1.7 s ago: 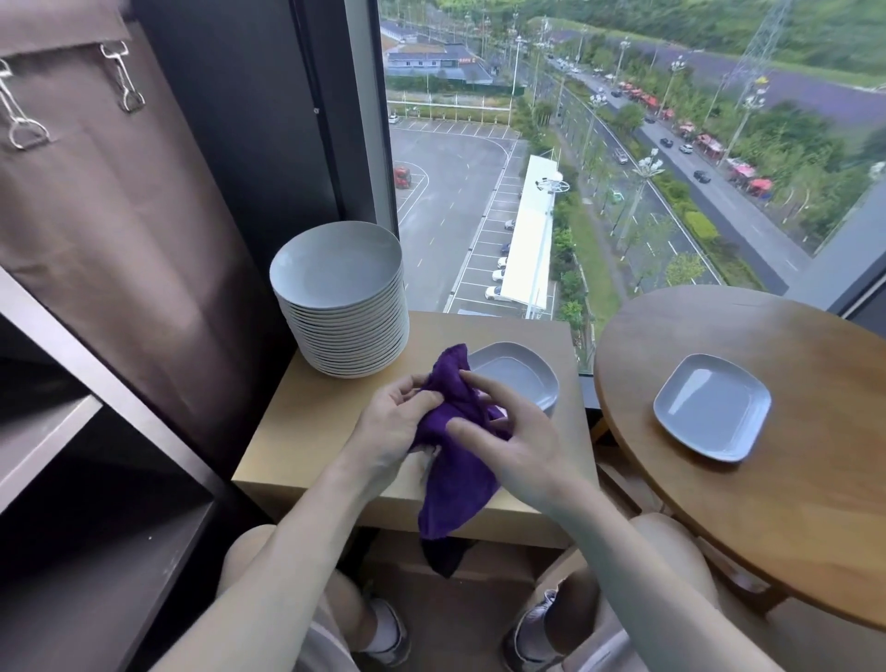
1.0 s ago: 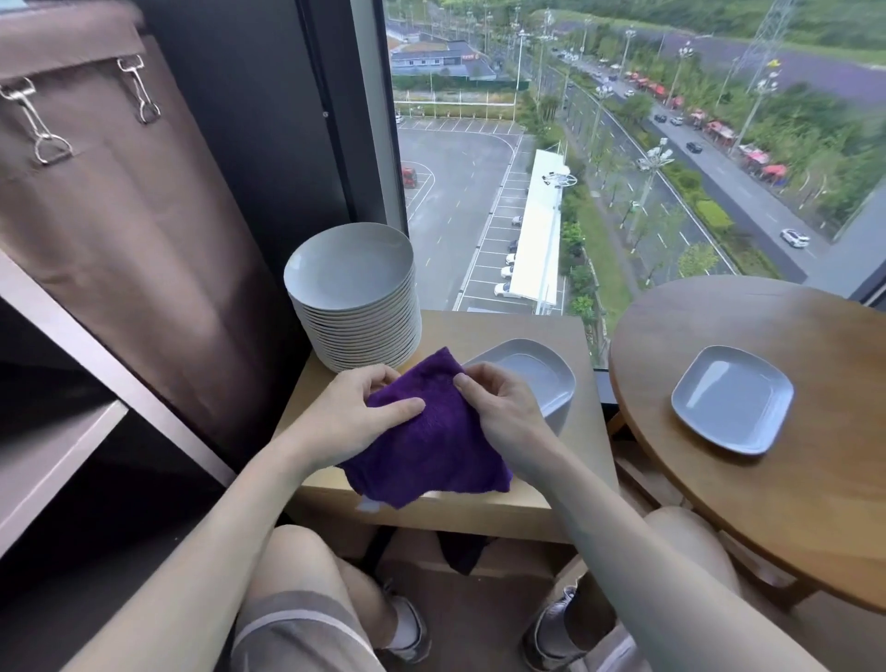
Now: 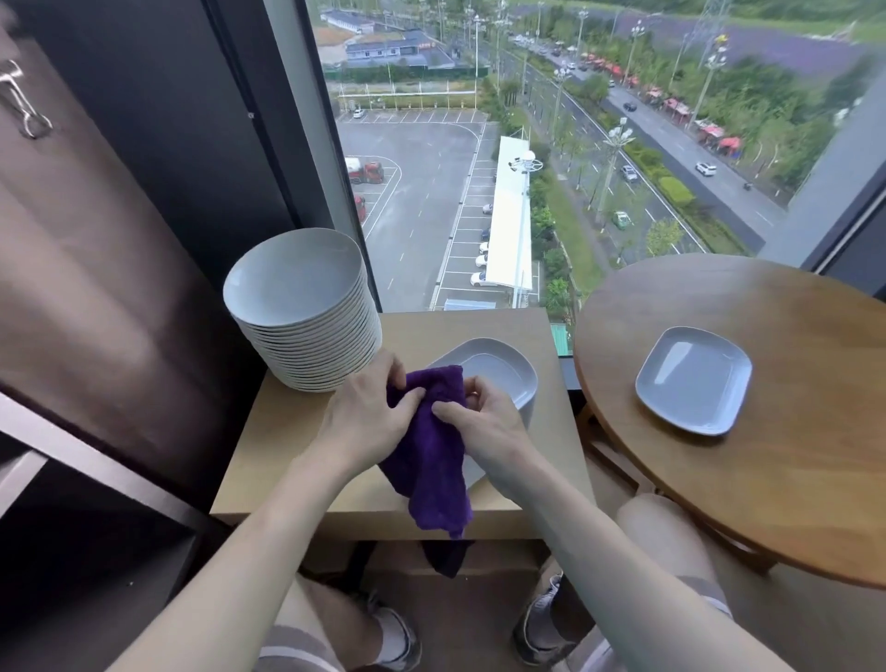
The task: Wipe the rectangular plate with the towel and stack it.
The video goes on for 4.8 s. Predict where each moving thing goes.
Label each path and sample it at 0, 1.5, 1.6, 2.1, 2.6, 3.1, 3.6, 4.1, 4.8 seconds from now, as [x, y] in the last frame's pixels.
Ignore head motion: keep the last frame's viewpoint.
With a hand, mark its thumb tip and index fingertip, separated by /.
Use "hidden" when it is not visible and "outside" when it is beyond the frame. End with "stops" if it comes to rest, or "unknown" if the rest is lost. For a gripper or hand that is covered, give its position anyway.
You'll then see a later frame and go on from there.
purple towel: [432, 446] [549, 433] [566, 423] [503, 368] [503, 391] [563, 396] [542, 392] [666, 414] [739, 406]
stack of rectangular plates: [489, 388] [489, 388] [489, 388] [464, 421] [466, 417] [478, 413] [490, 400] stops
white rectangular plate: [485, 374] [485, 374] [485, 374] [460, 401] [462, 398] [475, 394] [489, 382] [497, 382] [497, 382]
left hand: [420, 392]/[396, 388] [409, 416]/[412, 398] [406, 426]/[380, 401] [429, 434]/[428, 445] [429, 429]/[428, 436] [433, 420]/[431, 428] [448, 400]/[450, 412] [509, 341]/[499, 322] [636, 387]/[631, 385]
right hand: [435, 408]/[440, 398] [558, 418]/[552, 374] [572, 410]/[562, 367] [530, 388]/[506, 361] [526, 419]/[500, 382] [568, 418]/[547, 374] [561, 419]/[539, 384] [673, 410]/[653, 373] [752, 423]/[736, 387]

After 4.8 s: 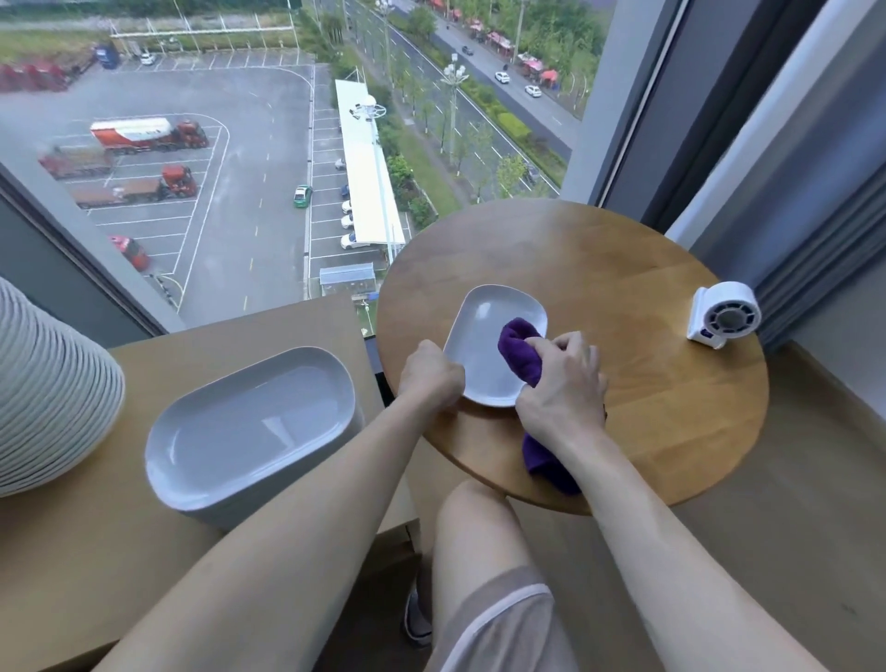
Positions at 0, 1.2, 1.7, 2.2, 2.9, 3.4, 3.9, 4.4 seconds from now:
purple towel: [527, 371] [307, 453] [368, 422] [362, 445] [367, 463] [368, 474] [447, 410] [573, 424]
stack of rectangular plates: [253, 443] [253, 443] [253, 443] [263, 442] [266, 446] [260, 459] [334, 367] [492, 359]
white rectangular plate: [491, 344] [80, 560] [107, 545] [100, 542] stops
white rectangular plate: [251, 425] [251, 425] [251, 425] [252, 423] [258, 429] [250, 442] [323, 348] [492, 336]
left hand: [440, 369]/[437, 367] [1, 659]/[1, 654] [20, 597]/[15, 626] [213, 462]/[232, 464] [219, 471]/[223, 458] [215, 483]/[219, 468] [283, 387]/[292, 372] [456, 355]/[447, 359]
right hand: [539, 388]/[524, 351] [323, 455]/[283, 412] [374, 408]/[351, 371] [353, 423]/[339, 368] [358, 433]/[343, 393] [352, 440]/[335, 403] [435, 372]/[435, 360] [580, 383]/[568, 348]

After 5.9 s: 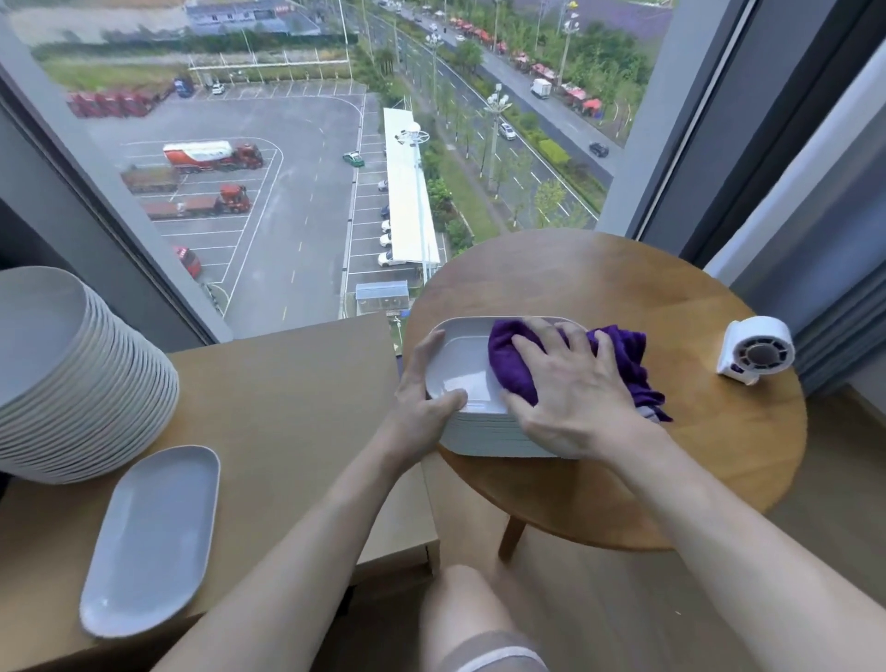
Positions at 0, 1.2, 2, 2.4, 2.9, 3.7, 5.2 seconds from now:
purple towel: [533, 360] [533, 366] [504, 396] [594, 384] [497, 366] [555, 362] [504, 355]
left hand: [461, 397]/[447, 335] [487, 437]/[455, 339] [479, 444]/[440, 340] [478, 437]/[438, 339] [478, 437]/[437, 340] [483, 434]/[440, 338] [486, 438]/[442, 336]
right hand: [503, 389]/[513, 348] [494, 412]/[477, 350] [514, 414]/[444, 402] [611, 393]/[544, 378] [488, 390]/[435, 368] [564, 375]/[508, 356] [481, 397]/[448, 367]

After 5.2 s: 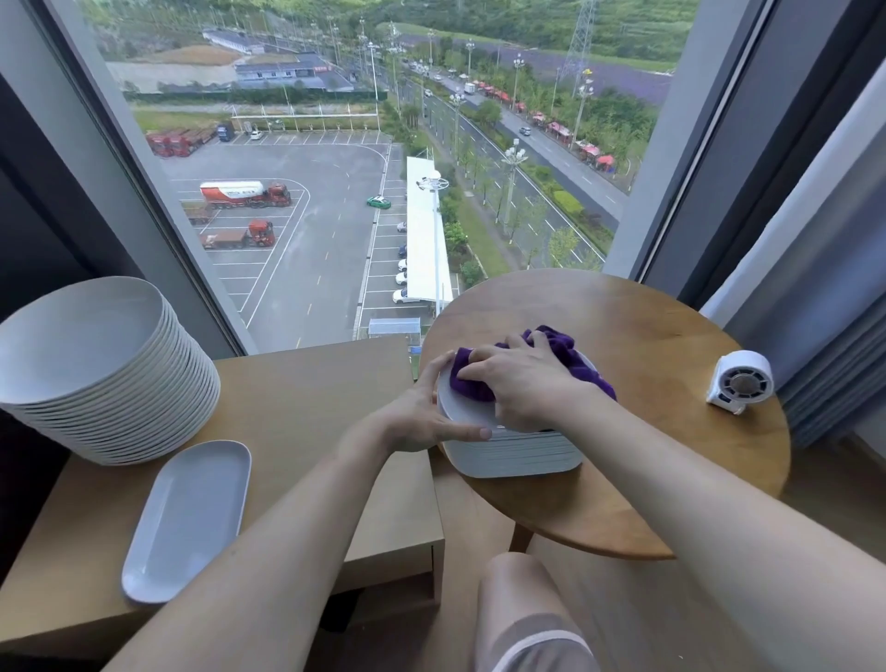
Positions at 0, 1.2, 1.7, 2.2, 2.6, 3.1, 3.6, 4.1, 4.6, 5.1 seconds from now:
purple towel: [509, 369] [498, 369] [569, 389] [551, 367] [540, 396] [623, 419] [614, 423] [517, 379] [332, 455] [323, 524]
white rectangular plate: [509, 392] [509, 392] [509, 392] [509, 392] [509, 392] [509, 392] [522, 385] [396, 396] [137, 512] [155, 527]
left hand: [491, 438]/[456, 352] [493, 439]/[457, 353] [490, 436]/[454, 353] [494, 433]/[452, 352] [494, 432]/[454, 350] [491, 425]/[456, 368] [442, 387]/[444, 354] [325, 421]/[320, 390] [118, 596]/[92, 564] [151, 597]/[117, 575]
right hand: [488, 404]/[460, 378] [486, 405]/[449, 377] [582, 406]/[527, 399] [541, 391]/[504, 378] [539, 420]/[494, 400] [624, 402]/[593, 364] [609, 410]/[579, 365] [517, 414]/[494, 352] [342, 499]/[301, 436] [328, 565]/[303, 501]

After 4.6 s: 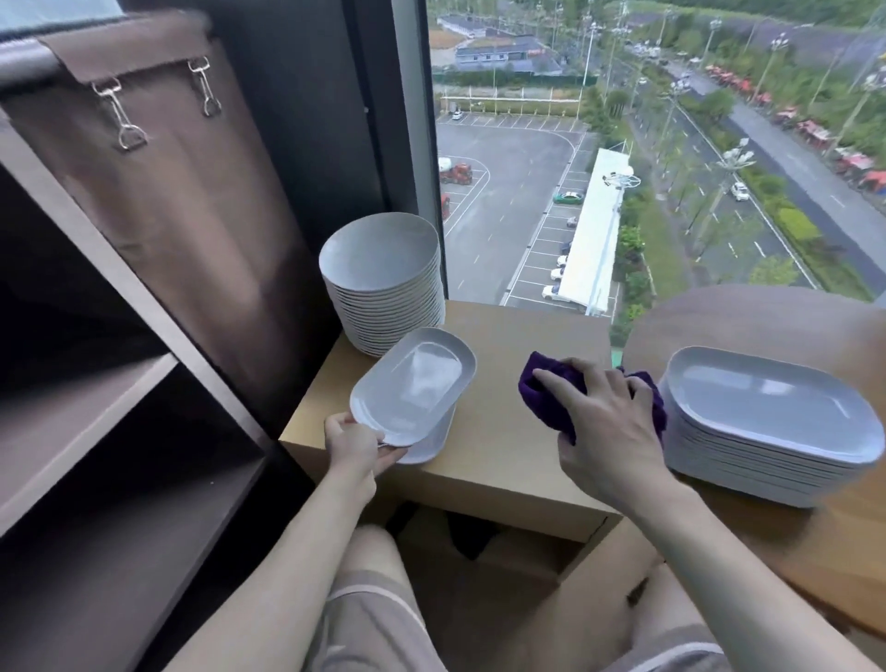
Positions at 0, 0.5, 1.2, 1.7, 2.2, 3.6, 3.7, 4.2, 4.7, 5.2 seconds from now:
purple towel: [565, 395] [532, 452] [565, 440] [757, 392] [759, 417] [763, 420] [780, 425] [796, 435] [745, 418] outside
white rectangular plate: [413, 387] [405, 405] [421, 404] [436, 405] stops
left hand: [378, 443]/[363, 414] [386, 455]/[367, 431] [418, 448]/[397, 427] [667, 380]/[659, 372] [679, 385]/[668, 356] [674, 384]/[671, 356] [674, 386]/[671, 357] [673, 385]/[663, 357] [679, 379]/[676, 355] [676, 382]/[672, 354]
right hand: [564, 435]/[542, 371] [529, 486]/[518, 427] [568, 476]/[561, 422] [750, 410]/[749, 365] [703, 403]/[696, 359] [722, 444]/[711, 375] [736, 456]/[728, 380] [763, 397]/[757, 394] [699, 418]/[676, 379] [879, 453]/[850, 444]

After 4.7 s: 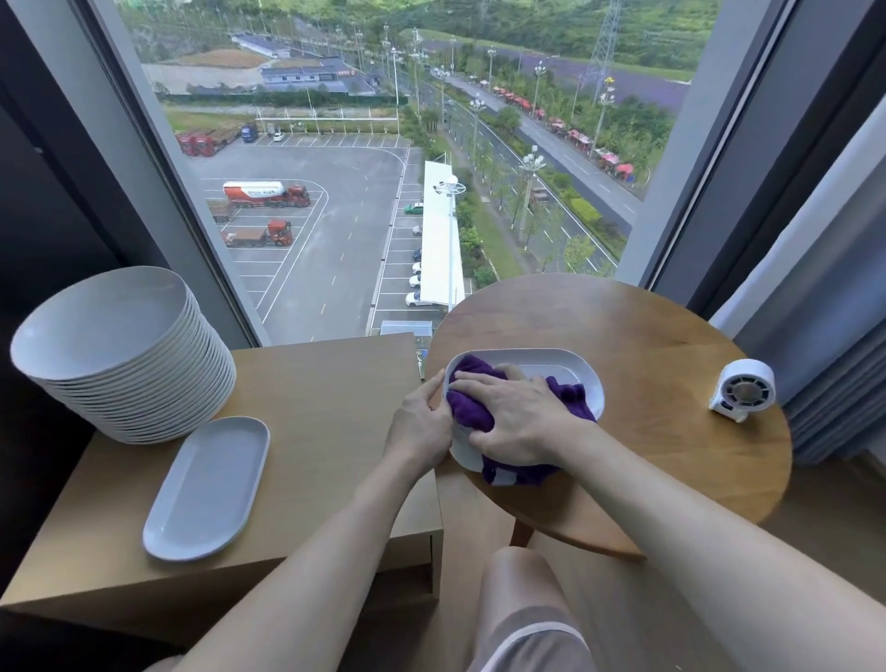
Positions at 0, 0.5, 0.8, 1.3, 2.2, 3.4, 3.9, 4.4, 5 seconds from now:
purple towel: [501, 412] [634, 417] [556, 409] [507, 427] [497, 401] [571, 399] [511, 404] [389, 452] [332, 509]
white rectangular plate: [529, 381] [529, 381] [529, 381] [529, 381] [529, 381] [503, 381] [432, 394] [199, 461] [145, 514]
left hand: [452, 387]/[450, 364] [450, 391]/[448, 363] [449, 393]/[444, 366] [446, 394]/[443, 368] [453, 392]/[446, 370] [436, 392]/[437, 359] [380, 407]/[369, 382] [178, 513]/[153, 488] [174, 573]/[125, 548]
right hand: [462, 425]/[448, 389] [595, 413]/[582, 408] [523, 397]/[521, 396] [482, 445]/[457, 397] [456, 408]/[446, 376] [543, 402]/[537, 369] [488, 433]/[482, 383] [369, 477]/[362, 415] [322, 513]/[312, 459]

